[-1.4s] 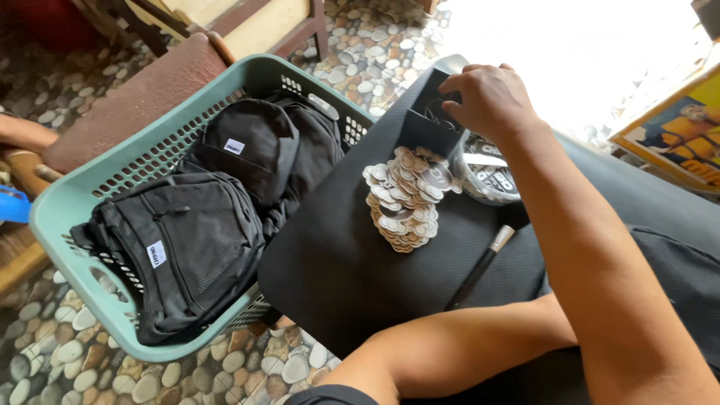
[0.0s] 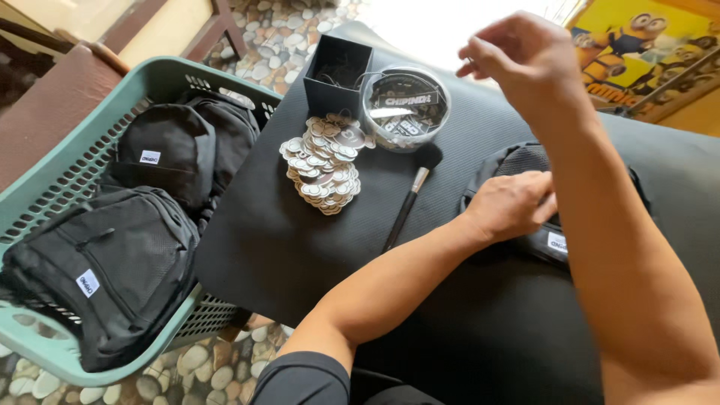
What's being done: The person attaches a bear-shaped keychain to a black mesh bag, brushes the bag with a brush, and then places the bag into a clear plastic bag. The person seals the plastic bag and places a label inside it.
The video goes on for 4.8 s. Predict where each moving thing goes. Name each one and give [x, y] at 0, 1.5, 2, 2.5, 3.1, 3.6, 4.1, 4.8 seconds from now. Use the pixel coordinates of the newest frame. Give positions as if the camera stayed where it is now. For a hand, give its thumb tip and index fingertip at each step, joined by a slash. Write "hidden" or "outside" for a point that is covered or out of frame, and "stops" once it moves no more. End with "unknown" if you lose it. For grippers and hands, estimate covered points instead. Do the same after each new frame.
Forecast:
black mesh bag: [540, 191] [581, 218] [587, 219] [583, 218] [587, 219] [587, 219] [592, 221] [585, 219]
thin string tag fastener: hidden [566, 177] [523, 205] [515, 205] [515, 203] [505, 193] [512, 194] [502, 223]
left hand: [559, 199]/[548, 191] [558, 176]/[552, 164] [488, 253]/[486, 231] [484, 249]/[485, 230] [497, 232]/[487, 230] [490, 222]/[483, 224] [495, 227]/[492, 223] [482, 215]/[483, 209]
right hand: [469, 41]/[473, 43] [585, 187]/[585, 186] [510, 253]/[518, 226] [508, 231]/[517, 226] [511, 227]/[519, 225] [498, 222]/[494, 208] [501, 216]/[501, 211] [512, 224]/[515, 215]

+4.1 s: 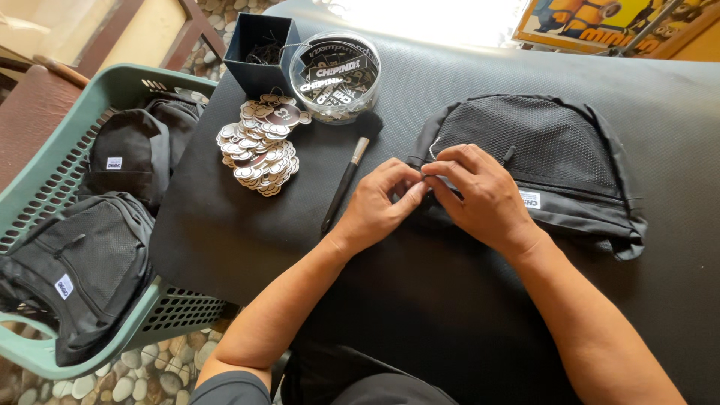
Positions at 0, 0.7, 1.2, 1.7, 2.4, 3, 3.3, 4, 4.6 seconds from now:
thin string tag fastener: [433, 149] [429, 182] [429, 180] [428, 188] [424, 189] [427, 184] [421, 180] stops
left hand: [427, 187]/[425, 184] [416, 177]/[418, 170] [416, 176]/[416, 171] [416, 178]/[416, 172] [418, 179]/[419, 174] [415, 177]/[414, 171] stops
right hand: [427, 174]/[424, 168] [441, 181]/[441, 171] [445, 186]/[445, 176] [442, 192]/[443, 188] [436, 189]/[430, 183] [442, 190]/[441, 179] [419, 199]/[416, 180] [427, 190]/[435, 179] [435, 183]/[439, 182]

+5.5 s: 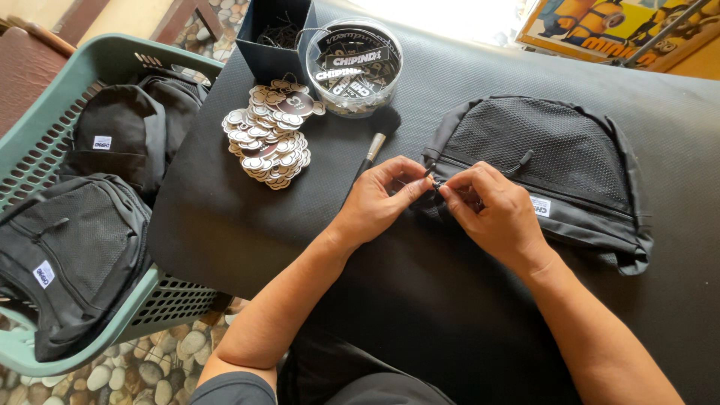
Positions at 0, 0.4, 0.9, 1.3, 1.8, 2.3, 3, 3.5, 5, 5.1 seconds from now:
thin string tag fastener: [435, 185] [436, 184] [436, 182] [437, 183] [436, 189] [439, 195] [447, 188] [448, 187] [455, 167] [455, 168]
left hand: [431, 181]/[430, 173] [432, 183]/[432, 174] [434, 187]/[434, 179] [433, 191]/[436, 181] [434, 195]/[433, 192] [433, 203]/[428, 194] [443, 184]/[441, 177] [448, 198]/[447, 182] [458, 177]/[459, 170] [458, 176]/[457, 171]
right hand: [445, 189]/[450, 187] [444, 188]/[446, 186] [441, 190]/[442, 181] [441, 193]/[441, 183] [442, 195]/[442, 187] [447, 181]/[448, 175] [450, 178]/[451, 172] [449, 179]/[450, 169] [459, 170]/[457, 161] [459, 172]/[456, 154]

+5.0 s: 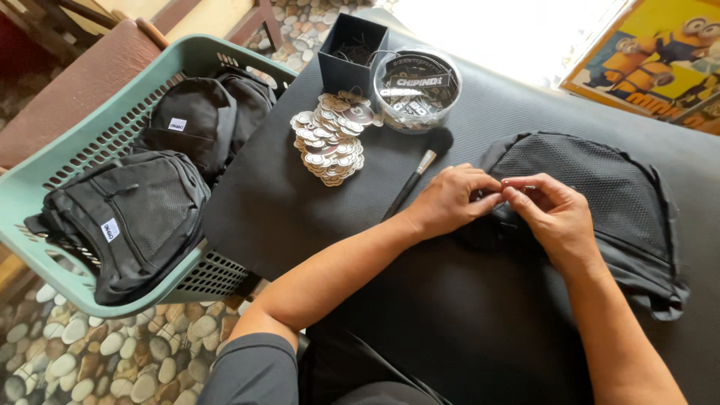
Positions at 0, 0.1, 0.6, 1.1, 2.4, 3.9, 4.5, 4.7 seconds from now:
thin string tag fastener: [502, 189] [501, 190] [494, 203] [492, 205] [490, 206] [490, 208] [486, 205] [493, 206]
bear-shaped keychain tag: hidden hidden hidden hidden hidden [344, 110] [384, 97] [487, 104]
left hand: [504, 199]/[504, 193] [503, 198]/[502, 194] [495, 186]/[494, 173] [347, 110]/[323, 94] [345, 25]/[341, 44] [342, 110]/[321, 86] [370, 86]/[364, 83] [473, 113]/[464, 107]

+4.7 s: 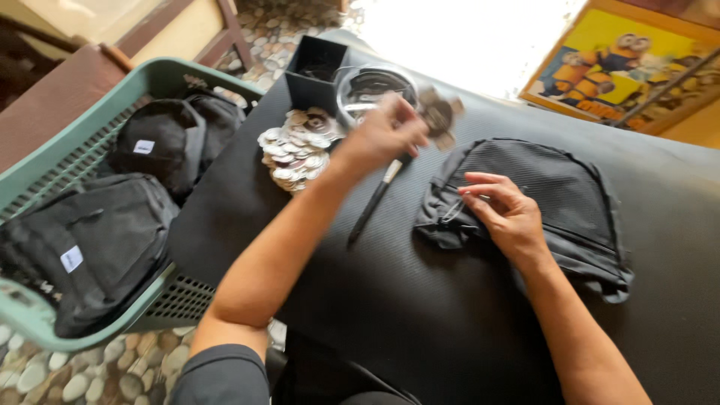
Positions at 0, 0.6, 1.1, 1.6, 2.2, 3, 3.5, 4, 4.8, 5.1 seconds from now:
bear-shaped keychain tag: [438, 116] [478, 161] [475, 156] [480, 140] [490, 158] [487, 163] [489, 167] [489, 160] [488, 172] [488, 173]
left hand: [426, 124]/[418, 120] [468, 178]/[459, 169] [458, 150]/[456, 150] [460, 147]/[453, 151] [468, 163]/[461, 164] [468, 159]/[458, 166] [470, 160]/[459, 168] [468, 161]/[461, 164] [468, 170]/[467, 165] [469, 169]/[467, 166]
right hand: [463, 199]/[463, 192] [475, 187]/[472, 182] [475, 190]/[473, 187] [470, 192]/[470, 183] [473, 194]/[475, 186] [472, 189]/[508, 208] [475, 191]/[510, 212] [471, 186]/[508, 203] [476, 189]/[513, 208] [477, 190]/[512, 207]

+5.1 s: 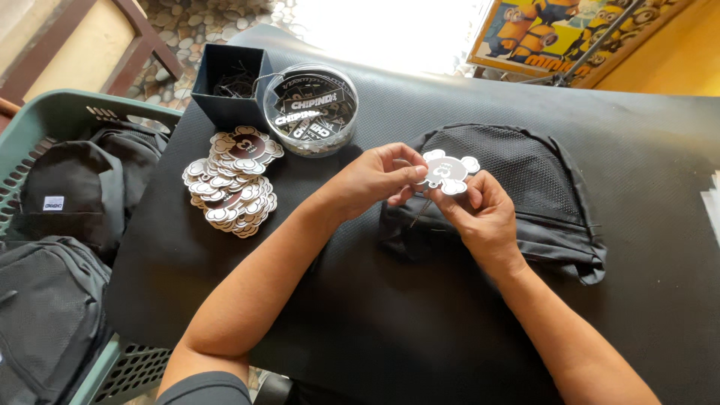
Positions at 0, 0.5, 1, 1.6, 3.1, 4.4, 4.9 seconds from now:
bear-shaped keychain tag: [446, 172] [443, 172] [446, 173] [441, 174] [440, 180] [427, 204] [423, 212]
left hand: [425, 171]/[423, 167] [421, 169]/[422, 165] [425, 174]/[423, 170] [423, 182]/[424, 175] [428, 192]/[418, 188] [423, 190]/[417, 188] [433, 192]/[428, 190]
right hand: [437, 192]/[477, 206] [433, 194]/[474, 207] [434, 191]/[475, 204] [427, 192]/[471, 207] [427, 197]/[466, 212] [436, 221]/[437, 208] [426, 209]/[432, 196]

